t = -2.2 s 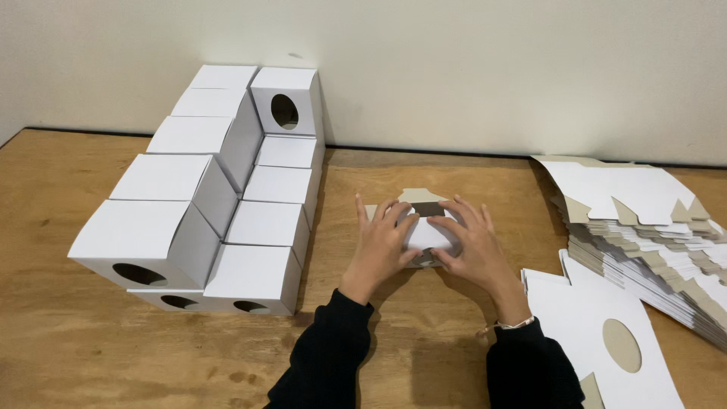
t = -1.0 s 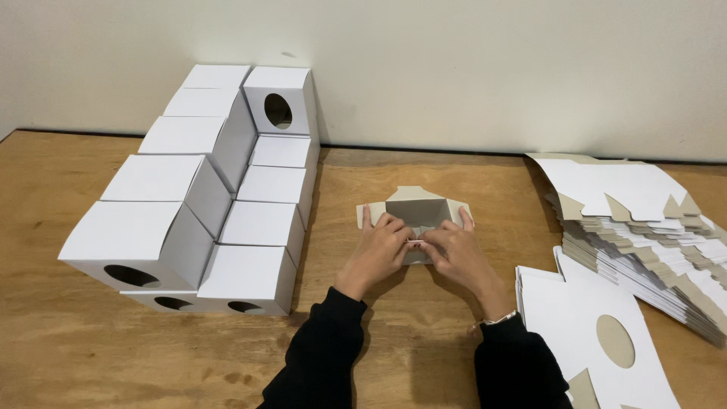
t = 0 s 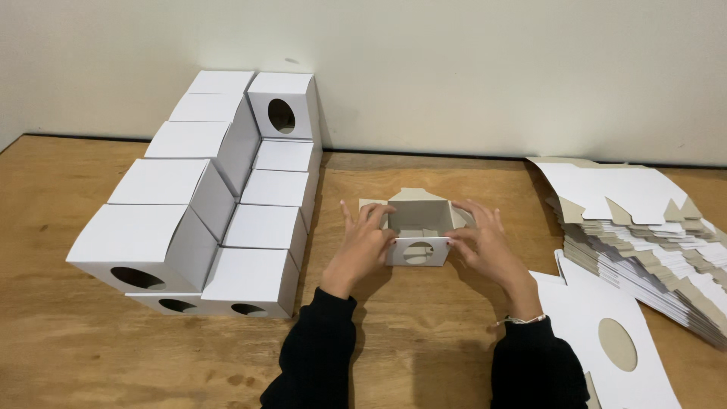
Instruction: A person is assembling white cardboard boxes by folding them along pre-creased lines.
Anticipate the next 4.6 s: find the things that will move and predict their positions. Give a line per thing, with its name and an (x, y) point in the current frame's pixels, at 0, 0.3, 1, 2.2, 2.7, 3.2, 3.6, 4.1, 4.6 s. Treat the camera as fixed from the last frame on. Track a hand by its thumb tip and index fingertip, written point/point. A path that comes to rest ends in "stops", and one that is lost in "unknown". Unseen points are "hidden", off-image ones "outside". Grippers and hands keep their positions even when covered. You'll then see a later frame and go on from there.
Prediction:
white cardboard box with oval window: (418, 231) (420, 229) (419, 219) (408, 204) (417, 196) (418, 192) (425, 196) (424, 209) (411, 200)
left hand: (393, 242)/(395, 244) (390, 241)/(395, 242) (409, 220)/(409, 225) (404, 224)/(394, 212) (410, 225)/(400, 215) (414, 238)/(404, 231) (415, 247)/(413, 239) (417, 228)/(406, 218) (419, 246)/(395, 199)
right hand: (448, 246)/(446, 242) (451, 249)/(445, 247) (434, 261)/(432, 235) (422, 233)/(431, 220) (432, 224)/(463, 208) (428, 223)/(446, 222) (428, 228)/(444, 227) (441, 232)/(476, 201) (439, 233)/(462, 199)

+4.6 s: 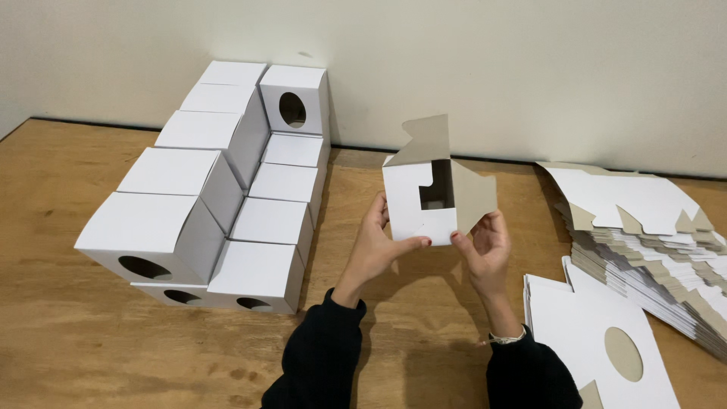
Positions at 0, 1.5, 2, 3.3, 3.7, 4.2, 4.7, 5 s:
white cardboard box with oval window: (423, 200) (414, 249) (412, 247) (416, 235) (421, 231) (414, 231) (421, 234) (421, 234)
left hand: (431, 248)/(407, 199) (415, 235)/(392, 244) (412, 231)/(391, 241) (425, 232)/(405, 242) (423, 225)/(401, 237) (420, 226)/(400, 236) (424, 229)/(408, 235) (424, 231)/(409, 236)
right hand: (449, 234)/(474, 201) (443, 241)/(445, 217) (436, 243)/(429, 222) (428, 245)/(448, 212) (452, 235)/(448, 199) (438, 247)/(440, 206) (458, 224)/(447, 207) (456, 222)/(448, 205)

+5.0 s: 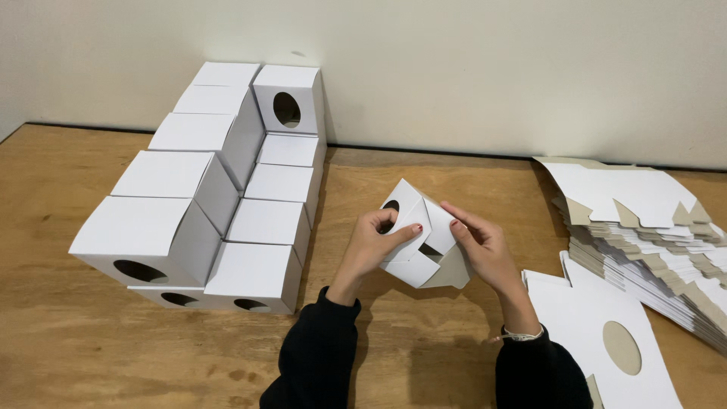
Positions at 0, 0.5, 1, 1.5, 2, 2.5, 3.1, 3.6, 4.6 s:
white cardboard box with oval window: (418, 234) (413, 236) (420, 246) (422, 250) (432, 251) (422, 222) (434, 226) (430, 221) (420, 216)
left hand: (421, 231)/(406, 236) (416, 235)/(403, 238) (428, 247)/(412, 249) (436, 257)/(419, 257) (439, 258)/(424, 255) (408, 214)/(398, 223) (431, 264)/(420, 215) (427, 254)/(413, 216) (427, 258)/(410, 226)
right hand: (453, 222)/(445, 204) (447, 229)/(439, 210) (443, 226)/(436, 209) (448, 223)/(443, 214) (456, 222)/(458, 222) (498, 226)/(486, 205) (503, 258)/(501, 223) (488, 247)/(485, 212) (449, 233)/(469, 214)

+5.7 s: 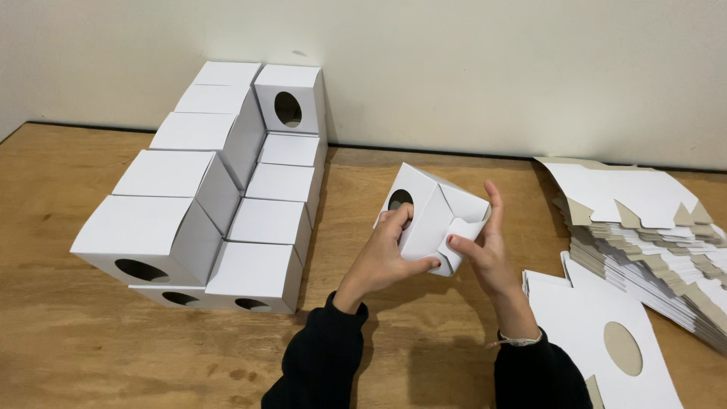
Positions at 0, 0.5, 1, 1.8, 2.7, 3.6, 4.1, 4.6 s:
left hand: (435, 267)/(417, 232) (437, 274)/(425, 235) (441, 270)/(424, 237) (434, 254)/(421, 236) (433, 248)/(424, 235) (436, 255)/(423, 231) (426, 251)/(413, 224) (427, 244)/(417, 223)
right hand: (450, 239)/(490, 187) (450, 248)/(482, 189) (446, 247)/(474, 188) (456, 241)/(463, 188) (459, 234)/(463, 196) (457, 225)/(463, 197) (442, 250)/(454, 191) (438, 245)/(457, 192)

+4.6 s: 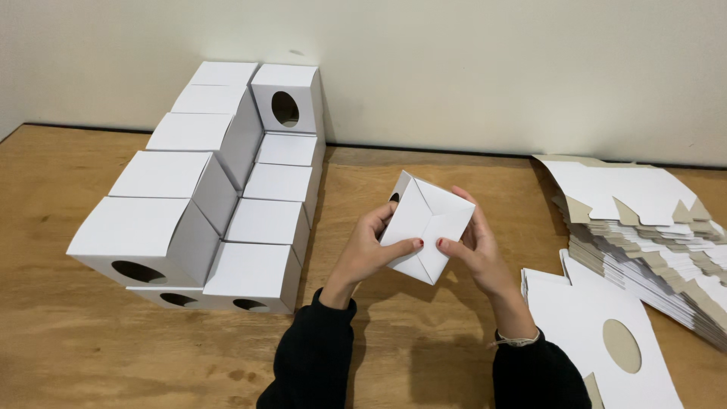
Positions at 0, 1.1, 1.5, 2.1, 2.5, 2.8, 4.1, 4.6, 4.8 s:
white cardboard box with oval window: (426, 227) (423, 230) (422, 230) (424, 233) (427, 233) (427, 234) (420, 222) (393, 214) (401, 222)
left hand: (425, 244)/(414, 223) (422, 259)/(415, 227) (426, 243)/(415, 231) (429, 249)/(419, 244) (429, 248)/(417, 245) (430, 246)/(421, 242) (423, 229)/(409, 228) (420, 250)/(413, 241) (436, 255)/(420, 249)
right hand: (436, 244)/(454, 191) (464, 223)/(457, 196) (460, 223)/(456, 194) (472, 221)/(458, 196) (479, 218)/(458, 193) (479, 215)/(458, 195) (419, 281)/(452, 188) (450, 244)/(464, 191) (448, 242)/(460, 201)

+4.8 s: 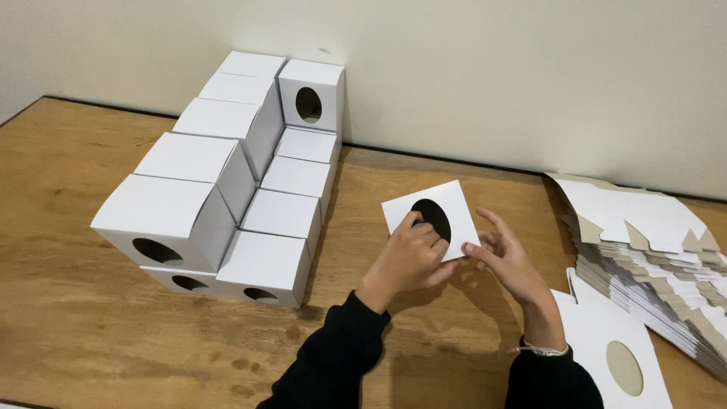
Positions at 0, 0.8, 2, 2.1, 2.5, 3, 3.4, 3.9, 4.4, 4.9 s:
white cardboard box with oval window: (431, 223) (330, 165) (254, 109) (257, 110) (265, 114) stops
flat white box blank with oval window: (602, 354) (602, 354) (602, 354) (602, 354) (602, 354) (602, 354) (602, 354) (616, 319) (667, 360) outside
left hand: (454, 260)/(437, 253) (367, 213)/(366, 168) (320, 203)/(300, 165) (320, 204)/(299, 167) (328, 208)/(313, 168) (434, 262)/(435, 220) (544, 341)/(529, 296) (581, 351)/(551, 297) (625, 383)/(591, 330) (578, 282)/(584, 268)
right hand: (465, 249)/(479, 209) (382, 222)/(398, 173) (293, 151)/(334, 107) (300, 150)/(326, 105) (324, 159)/(365, 124) (454, 204)/(484, 169) (577, 298)/(595, 282) (622, 329)/(635, 330) (681, 383)/(690, 379) outside

